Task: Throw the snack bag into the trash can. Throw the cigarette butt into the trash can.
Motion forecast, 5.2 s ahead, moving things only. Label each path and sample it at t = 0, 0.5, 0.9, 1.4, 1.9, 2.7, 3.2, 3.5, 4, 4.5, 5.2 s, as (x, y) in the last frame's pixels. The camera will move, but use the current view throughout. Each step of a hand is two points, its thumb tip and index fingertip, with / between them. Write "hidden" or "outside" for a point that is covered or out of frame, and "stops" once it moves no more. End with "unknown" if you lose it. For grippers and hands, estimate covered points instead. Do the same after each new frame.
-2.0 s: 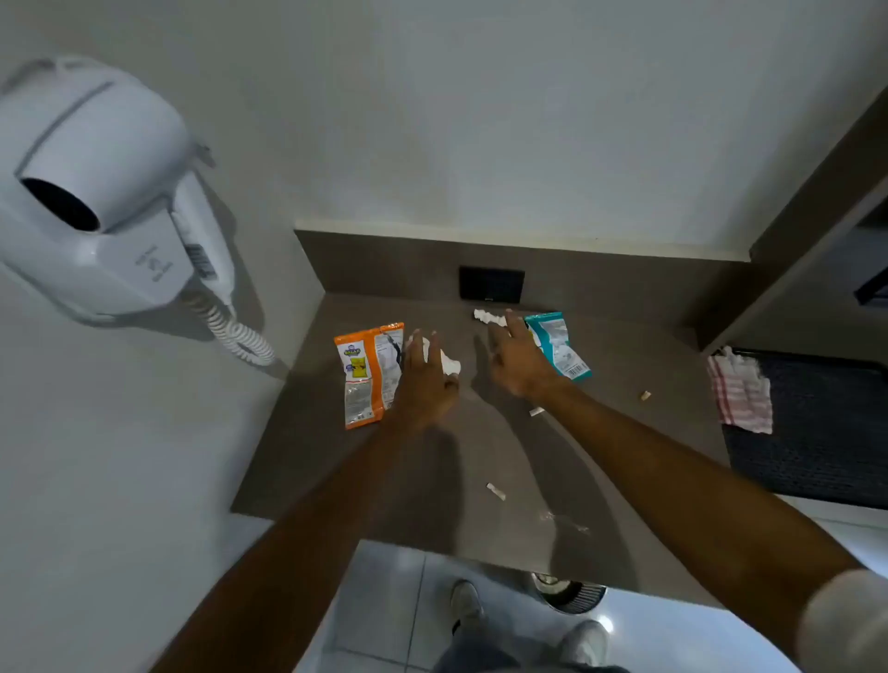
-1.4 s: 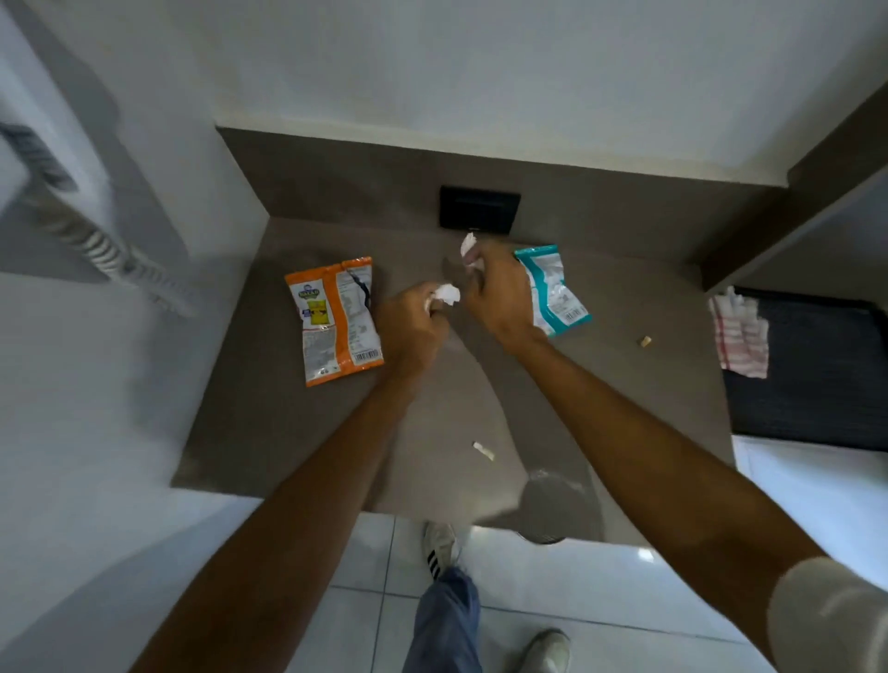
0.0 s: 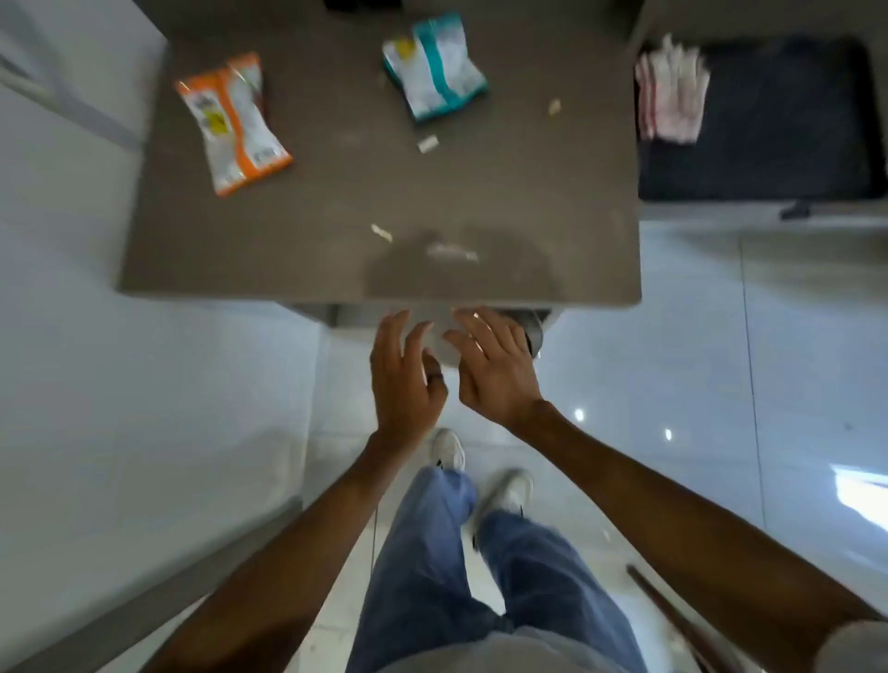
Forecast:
orange and white snack bag: (233, 123) (233, 123) (228, 110) (360, 198) (488, 362) (505, 338) stops
teal and white snack bag: (434, 67) (434, 67) (422, 46) (395, 207) (502, 332) (516, 343) stops
white cigarette butt: (427, 143) (427, 143) (427, 143) (427, 143) (427, 143) (427, 143) (427, 143) (427, 143) (402, 147) hidden hidden
left hand: (427, 357)/(424, 323) (283, 134)/(238, 96) (265, 150)/(236, 110) (331, 251)/(328, 219) (494, 359)/(496, 355) (500, 353)/(492, 327) (448, 272)/(423, 227) (413, 171)/(425, 123) (384, 177)/(398, 143) (369, 247)/(389, 231) (509, 398)/(521, 379)
right hand: (471, 359)/(451, 331) (393, 81)/(403, 34) (430, 79)/(433, 67) (402, 240)/(387, 208) (501, 356)/(510, 347) (513, 362)/(521, 335) (487, 250)/(479, 192) (539, 119)/(533, 83) (419, 83)/(410, 76) (426, 107)/(427, 111) (518, 378)/(504, 363)

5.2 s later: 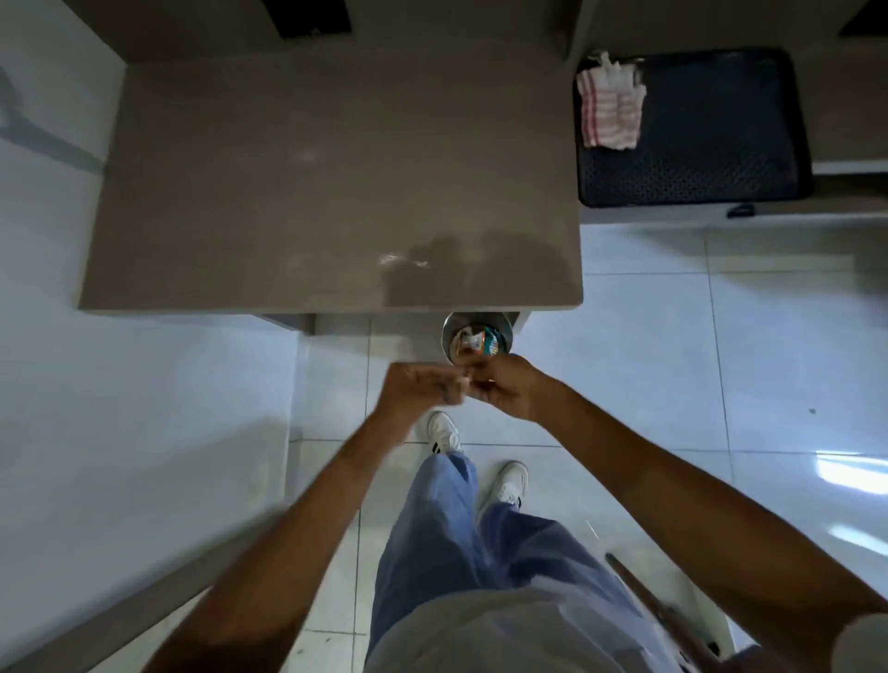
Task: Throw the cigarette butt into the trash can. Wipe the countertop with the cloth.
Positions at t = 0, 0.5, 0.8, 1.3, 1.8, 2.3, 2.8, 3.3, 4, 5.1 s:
red and white checked cloth: (610, 104) (610, 104) (610, 104) (610, 104) (597, 86) (476, 143) (478, 214) (478, 214) (476, 186) (402, 340)
round metal trash can: (476, 339) (476, 339) (476, 339) (476, 339) (476, 339) (476, 339) (476, 339) (472, 339) (403, 353) (390, 387)
left hand: (459, 399)/(466, 381) (475, 346)/(472, 345) (461, 389)/(466, 376) (503, 161)/(484, 119) (512, 135)/(495, 100) (422, 190)/(402, 143) (417, 401)/(406, 364) (468, 348)/(455, 341) (385, 386)/(380, 353) (374, 416)/(367, 380)
right hand: (471, 379)/(457, 365) (496, 332)/(481, 338) (476, 377)/(465, 367) (562, 138)/(579, 96) (595, 120)/(611, 77) (479, 185)/(484, 138) (451, 403)/(437, 378) (488, 350)/(510, 339) (449, 193)/(466, 162) (390, 346)/(380, 325)

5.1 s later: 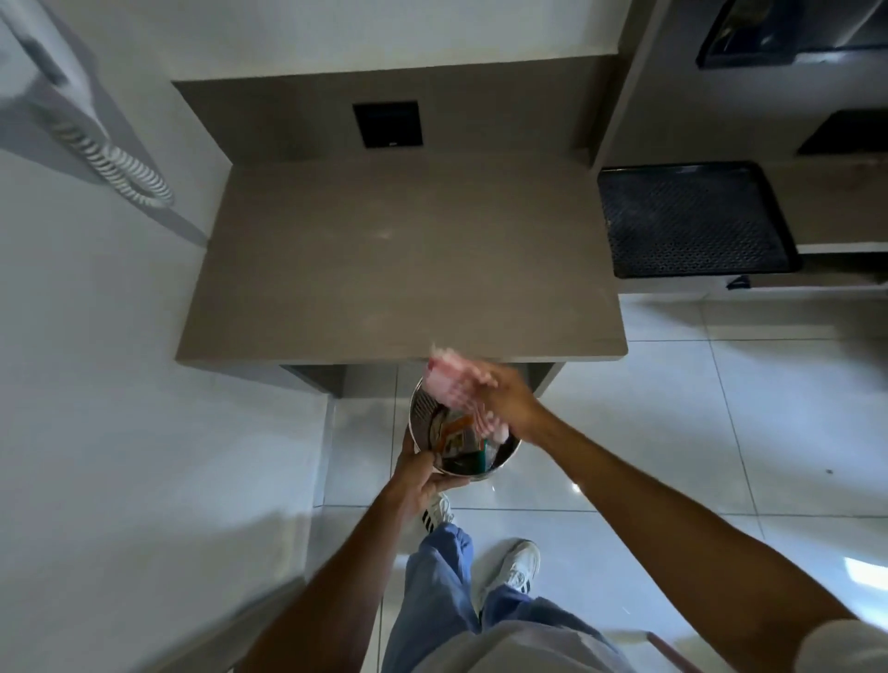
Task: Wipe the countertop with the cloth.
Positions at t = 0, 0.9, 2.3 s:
red and white checked cloth: (462, 390) (534, 301) (538, 296)
round metal trash can: (465, 427) (507, 425) (540, 370)
left hand: (450, 455)/(438, 423) (477, 465)/(472, 425) (551, 278)/(556, 282)
right hand: (470, 388)/(459, 371) (538, 431)/(548, 419) (552, 283)/(572, 267)

